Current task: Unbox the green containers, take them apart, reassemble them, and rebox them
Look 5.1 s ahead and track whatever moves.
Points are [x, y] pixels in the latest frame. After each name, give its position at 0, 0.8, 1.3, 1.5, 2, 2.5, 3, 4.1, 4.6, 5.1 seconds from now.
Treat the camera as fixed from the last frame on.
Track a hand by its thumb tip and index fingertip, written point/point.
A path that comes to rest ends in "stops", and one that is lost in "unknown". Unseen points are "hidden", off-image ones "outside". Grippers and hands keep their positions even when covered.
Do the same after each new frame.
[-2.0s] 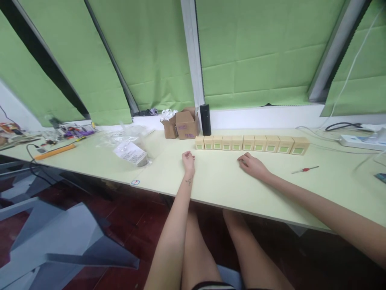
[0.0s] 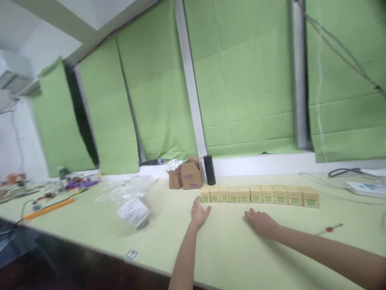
small tan carton with green label: [205, 195] [223, 198] [238, 201] [255, 209] [257, 218] [253, 217] [252, 213] [231, 201] [204, 194] [206, 193]
small tan carton with green label: [256, 194] [256, 194] [256, 194] [256, 194] [256, 194] [256, 194] [256, 194] [256, 194] [260, 201] [260, 223]

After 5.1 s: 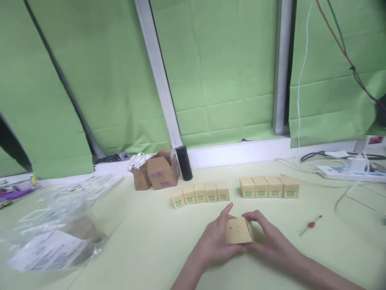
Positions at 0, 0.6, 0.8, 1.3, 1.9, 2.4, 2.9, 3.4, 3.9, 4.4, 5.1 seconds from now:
small tan carton with green label: [223, 192] [223, 192] [223, 192] [223, 192] [223, 192] [223, 192] [223, 192] [223, 192] [224, 193] [254, 218] [246, 227]
small tan carton with green label: [239, 230] [236, 230] [238, 227] [248, 198] [216, 208] stops
green container lid with loop: hidden hidden hidden hidden [258, 210] [254, 232] [263, 221] [260, 226] stops
clear container base: hidden hidden hidden hidden [254, 212] [254, 241] [244, 235] [251, 238] hidden hidden hidden
left hand: [247, 252]/[231, 205] [230, 240]/[240, 223] [229, 236]/[244, 221] [251, 212]/[275, 217] [216, 212]/[201, 196] [271, 261]/[244, 214] [245, 248]/[245, 222] [269, 263]/[256, 223] [263, 252]/[260, 229] [258, 238]/[237, 205] [237, 237]/[248, 225]
right hand: [247, 240]/[244, 219] [253, 234]/[244, 233] [253, 227]/[242, 221] [269, 200]/[251, 207] [260, 213]/[257, 201] [257, 227]/[255, 225] [262, 210]/[262, 216] [240, 188]/[235, 177] [214, 187]/[212, 183] [256, 222]/[244, 197] [266, 237]/[258, 233]

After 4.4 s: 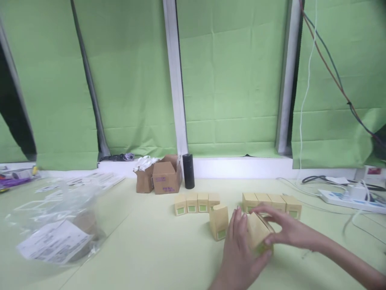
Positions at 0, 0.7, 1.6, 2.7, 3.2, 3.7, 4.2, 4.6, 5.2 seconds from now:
small tan carton with green label: [258, 231] [249, 241] [260, 260] [243, 239] [184, 207] [189, 212] stops
small tan carton with green label: [250, 202] [250, 202] [250, 202] [250, 202] [250, 202] [247, 196] [259, 249] [261, 252] [248, 236]
green-lidded clear container: hidden hidden [267, 249] [289, 212] [288, 229] stops
left hand: [263, 251]/[243, 216] [241, 249]/[252, 238] [254, 259]/[262, 248] [246, 240]/[246, 229] [194, 209]/[178, 203] [205, 215]/[196, 205] [256, 263]/[258, 224] [254, 261]/[258, 223] [242, 246]/[251, 250]
right hand: [261, 235]/[249, 210] [271, 250]/[263, 247] [290, 213]/[288, 222] [290, 208]/[291, 211] [271, 206]/[266, 199] [248, 203]/[245, 191] [261, 251]/[256, 232] [263, 250]/[259, 233] [271, 243]/[268, 234]

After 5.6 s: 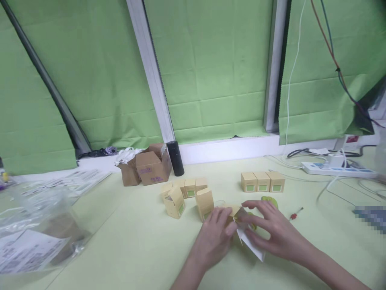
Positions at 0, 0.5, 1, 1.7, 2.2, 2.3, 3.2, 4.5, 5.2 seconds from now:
small tan carton with green label: [236, 221] [230, 219] [190, 225] stops
small tan carton with green label: [249, 182] [249, 182] [249, 182] [243, 179] [230, 237] [236, 240] [246, 247] [247, 274] [238, 215]
green container lid with loop: [252, 222] [252, 222] [252, 222] [252, 222] [252, 222] [252, 222] hidden [222, 206] [229, 198]
green-lidded clear container: [241, 203] [247, 185] [249, 201] stops
green-lidded clear container: hidden hidden hidden hidden hidden hidden [248, 229] [282, 226] [282, 226]
left hand: [227, 230]/[233, 230] [225, 238]/[219, 206] [190, 241]/[176, 219] [237, 250]/[227, 219] [229, 243]/[225, 215] [227, 244]/[233, 228] [241, 251]/[237, 227] outside/[240, 245] [235, 223]/[222, 199]
right hand: [251, 225]/[243, 223] [256, 179]/[252, 183] [238, 190]/[234, 187] [248, 188]/[241, 174] [245, 248]/[250, 242] [247, 239]/[246, 235] [260, 220]/[257, 221] [226, 213]/[214, 203] [248, 175]/[246, 171]

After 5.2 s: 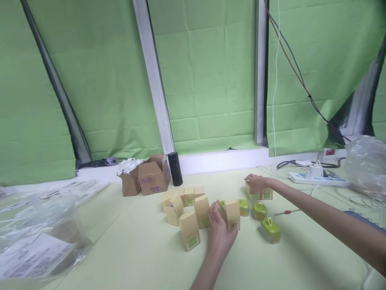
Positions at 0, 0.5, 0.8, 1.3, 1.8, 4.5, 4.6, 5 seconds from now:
small tan carton with green label: [231, 214] [213, 233] stops
small tan carton with green label: [254, 190] [255, 231] [254, 239] [246, 241] [245, 245] hidden hidden hidden
small tan carton with green label: [267, 193] [267, 193] [267, 193] [267, 193] [267, 193] [215, 199] [213, 200] [206, 204]
left hand: [231, 227]/[219, 204] [255, 252]/[241, 214] [251, 257]/[244, 217] [237, 260]/[240, 228] [236, 259]/[246, 240] [210, 210]/[205, 182] [210, 210]/[205, 182] [199, 213]/[206, 210]
right hand: [242, 184]/[240, 180] [262, 242]/[249, 211] [254, 252]/[248, 229] [263, 264]/[265, 249] [263, 244]/[249, 234] [221, 204]/[222, 192] [221, 204]/[222, 192] [216, 198]/[214, 203]

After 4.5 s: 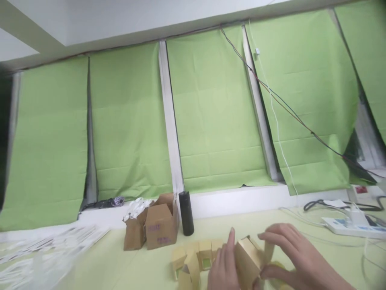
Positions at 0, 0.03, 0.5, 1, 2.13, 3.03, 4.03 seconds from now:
small tan carton with green label: [218, 246] [218, 246] [218, 246] [218, 246] [235, 234] [262, 260] outside
small tan carton with green label: [249, 260] [246, 262] [237, 267] [185, 279] outside stops
green-lidded clear container: hidden hidden hidden [264, 226] hidden hidden [292, 260]
left hand: [245, 279]/[232, 233] [245, 279]/[232, 233] [230, 284]/[237, 278] outside/[168, 281] outside [252, 264]/[267, 260] outside
right hand: [262, 272]/[258, 251] [262, 272]/[258, 251] [251, 259]/[250, 268] [265, 215]/[269, 221] [240, 247]/[234, 230] [275, 256]/[274, 259] [301, 244]/[309, 244]

